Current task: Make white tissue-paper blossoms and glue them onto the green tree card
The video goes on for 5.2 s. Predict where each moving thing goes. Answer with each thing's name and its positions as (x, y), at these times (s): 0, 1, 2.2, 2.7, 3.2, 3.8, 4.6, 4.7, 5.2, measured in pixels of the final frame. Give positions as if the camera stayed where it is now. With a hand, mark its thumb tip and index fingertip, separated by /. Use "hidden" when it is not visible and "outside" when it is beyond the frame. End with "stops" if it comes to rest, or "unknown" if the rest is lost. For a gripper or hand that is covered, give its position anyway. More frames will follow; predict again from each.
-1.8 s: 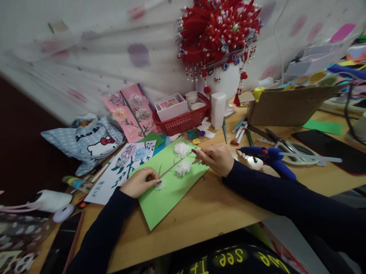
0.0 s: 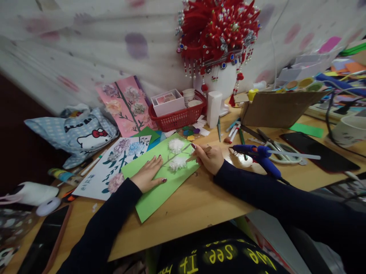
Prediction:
wooden craft stick: (201, 151) (206, 149) (205, 159) (204, 158) (201, 149) (170, 143) (176, 148) stops
layered white tissue square: hidden hidden hidden (154, 169) (153, 172) (157, 160) (160, 164) (161, 163) (163, 159)
left hand: (165, 179)/(163, 160) (165, 182)/(165, 162) (171, 131)/(167, 131) (148, 157)/(145, 151) (158, 171)/(153, 170) (156, 158)/(150, 147) (161, 162)/(151, 156) (161, 161)/(149, 156) (163, 158)/(162, 160)
right hand: (195, 145)/(194, 157) (205, 140)/(198, 152) (205, 155)/(197, 161) (203, 154)/(197, 160) (200, 154)/(189, 150) (158, 155)/(173, 152) (162, 159)/(178, 157) (163, 158)/(178, 156) (164, 156)/(180, 156)

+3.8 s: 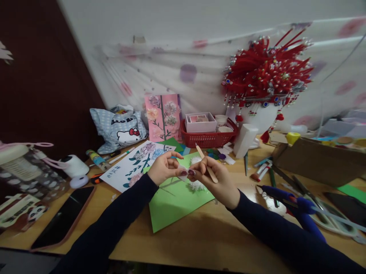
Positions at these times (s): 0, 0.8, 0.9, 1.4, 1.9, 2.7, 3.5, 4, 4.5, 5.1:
wooden craft stick: (206, 164) (209, 170) (209, 169) (211, 169) (214, 166) (206, 176) (203, 175) (204, 176) (206, 172) (206, 171)
layered white tissue square: (186, 174) (187, 179) (188, 178) (190, 175) (192, 170) (191, 179) (190, 183) (191, 183) (190, 178) (188, 172)
left hand: (188, 172)/(181, 159) (191, 178)/(179, 168) (191, 177)/(178, 168) (193, 175)/(188, 176) (178, 163)/(174, 163) (195, 183)/(183, 179) (196, 191)/(183, 184) (196, 193)/(185, 184) (192, 179)/(193, 177) (180, 165)/(179, 165)
right hand: (193, 171)/(206, 173) (195, 176)/(208, 178) (195, 175)/(208, 178) (197, 174)/(210, 178) (201, 169)/(211, 174) (197, 178)/(196, 186) (191, 184)/(191, 187) (192, 184)/(191, 187) (194, 178)/(193, 182) (195, 174)/(194, 178)

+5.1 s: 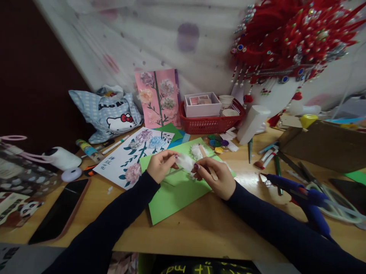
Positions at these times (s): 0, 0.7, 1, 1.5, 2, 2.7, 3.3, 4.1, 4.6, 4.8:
wooden craft stick: (208, 162) (223, 163) (242, 181) (249, 183) (238, 180) (238, 179) (230, 186) (248, 175) (251, 183) (241, 177)
layered white tissue square: (188, 164) (161, 192) hidden hidden hidden hidden hidden hidden (164, 192) (164, 189)
thin white tissue layer: (180, 160) (170, 162) (200, 189) (216, 170) (223, 167) (223, 168) (223, 168) (223, 168) hidden hidden
left hand: (178, 156)/(178, 156) (170, 162)/(169, 158) (200, 185)/(201, 184) (208, 172)/(209, 173) (185, 179)/(189, 170) (186, 187)/(186, 171) (185, 187)/(188, 171) (185, 188)/(188, 172) (164, 185)/(161, 178) (166, 182)/(160, 181)
right hand: (196, 167)/(195, 170) (222, 168)/(211, 174) (243, 171)/(238, 186) (230, 168)/(232, 184) (219, 170)/(224, 181) (220, 169)/(222, 180) (214, 179)/(227, 189) (232, 162)/(228, 174) (236, 166)/(228, 177) (231, 167)/(225, 163)

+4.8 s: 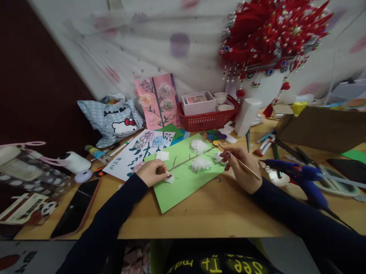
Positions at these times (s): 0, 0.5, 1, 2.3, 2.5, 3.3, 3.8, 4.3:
wooden craft stick: (239, 161) (229, 155) (244, 152) (239, 159) (241, 157) (242, 157) (241, 155) (234, 163)
layered white tissue square: (170, 178) (201, 154) (210, 145) (208, 159) (208, 154) (208, 150) (205, 147) (174, 183)
thin white tissue layer: hidden hidden hidden hidden hidden hidden (198, 141) (203, 159)
left hand: (171, 175)/(165, 174) (209, 149)/(194, 151) (212, 144)/(204, 144) (215, 165)/(204, 162) (217, 166)/(205, 157) (207, 149)/(206, 149) (197, 138)/(192, 140) (204, 158)/(204, 151)
right hand: (229, 153)/(224, 152) (209, 154)/(219, 155) (222, 149)/(234, 151) (217, 158)/(229, 159) (219, 155)/(231, 157) (219, 154)/(231, 156) (219, 152)/(230, 155) (210, 165)/(223, 163)

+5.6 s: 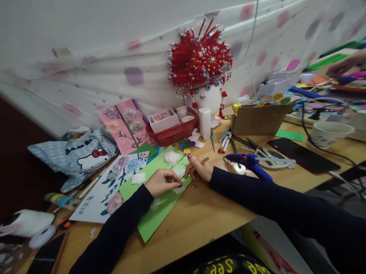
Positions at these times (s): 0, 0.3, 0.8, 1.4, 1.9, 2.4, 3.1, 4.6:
wooden craft stick: (200, 164) (200, 164) (206, 157) (200, 163) (199, 167) (196, 167) (202, 162) (188, 172)
layered white tissue square: (155, 204) (155, 204) (155, 204) (155, 204) hidden hidden hidden (174, 176)
thin white tissue layer: (179, 189) (180, 190) (185, 174) (191, 158) (188, 160) (187, 161) (184, 162) hidden
left hand: (181, 185)/(180, 185) (182, 186)/(180, 186) (182, 172)/(184, 172) (172, 170)/(174, 162) (179, 200)/(171, 169) (179, 201)/(171, 169) (176, 199)/(171, 169) (169, 179)/(161, 174)
right hand: (188, 154)/(185, 179) (189, 153)/(185, 176) (194, 147)/(192, 170) (185, 156)/(194, 174) (181, 162)/(193, 177) (180, 162)/(192, 178) (185, 156)/(194, 175) (176, 174)/(183, 174)

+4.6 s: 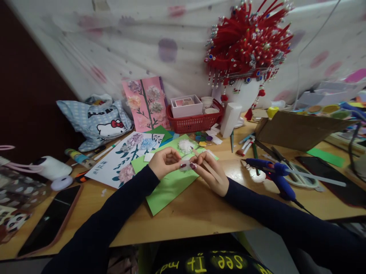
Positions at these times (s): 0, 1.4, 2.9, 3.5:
wooden craft stick: (208, 164) (215, 179) (218, 170) (217, 170)
layered white tissue square: (187, 164) (191, 178) (190, 163) (175, 152)
left hand: (186, 166)/(177, 159) (196, 183)/(183, 178) (185, 165)/(186, 163) (172, 150)/(169, 151)
right hand: (196, 163)/(201, 165) (196, 177)/(208, 177) (198, 166)/(209, 168) (197, 167)/(208, 168)

